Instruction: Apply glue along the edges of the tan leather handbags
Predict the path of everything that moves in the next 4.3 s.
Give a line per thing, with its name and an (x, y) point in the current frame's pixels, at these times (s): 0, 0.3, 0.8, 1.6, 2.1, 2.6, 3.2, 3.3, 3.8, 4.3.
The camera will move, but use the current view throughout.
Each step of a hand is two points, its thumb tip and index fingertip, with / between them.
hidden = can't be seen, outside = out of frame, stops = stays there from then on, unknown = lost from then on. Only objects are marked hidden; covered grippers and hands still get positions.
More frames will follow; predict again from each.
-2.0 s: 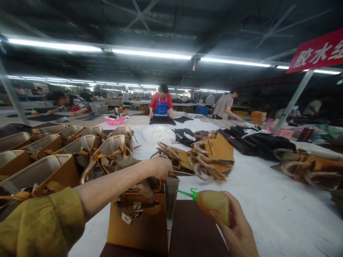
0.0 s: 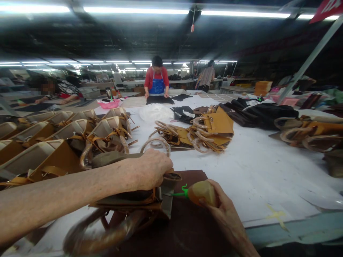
tan leather handbag with olive lining: (137, 200) (133, 206) (131, 208) (131, 213) (132, 224) (131, 227) stops
glue bottle with green nozzle: (200, 193) (200, 195) (201, 203) (201, 199) (202, 208) (203, 214) (204, 214) (205, 214) (203, 214) (206, 219)
left hand: (157, 177)/(163, 176) (156, 186)/(161, 184) (153, 184)/(155, 186) (154, 189)/(156, 188) (150, 210)/(155, 206) (151, 211)/(156, 207) (152, 210)/(155, 208) (152, 210)/(155, 208) (152, 211)/(156, 207) (152, 215)/(155, 210)
right hand: (202, 196)/(206, 182) (202, 197)/(205, 183) (202, 207)/(205, 190) (202, 200)/(206, 190) (203, 206)/(206, 197) (204, 211)/(204, 202) (205, 213)/(208, 202) (206, 211)/(209, 202) (204, 211)/(206, 204) (208, 215)/(208, 206)

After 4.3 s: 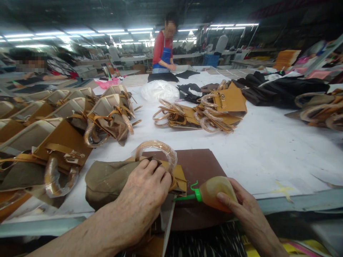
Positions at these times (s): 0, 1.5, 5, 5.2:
glue bottle with green nozzle: (215, 193) (218, 219) (218, 219) (214, 203)
right hand: (218, 190)/(217, 182) (222, 217)/(218, 202) (219, 216)/(224, 200) (217, 204)/(222, 191)

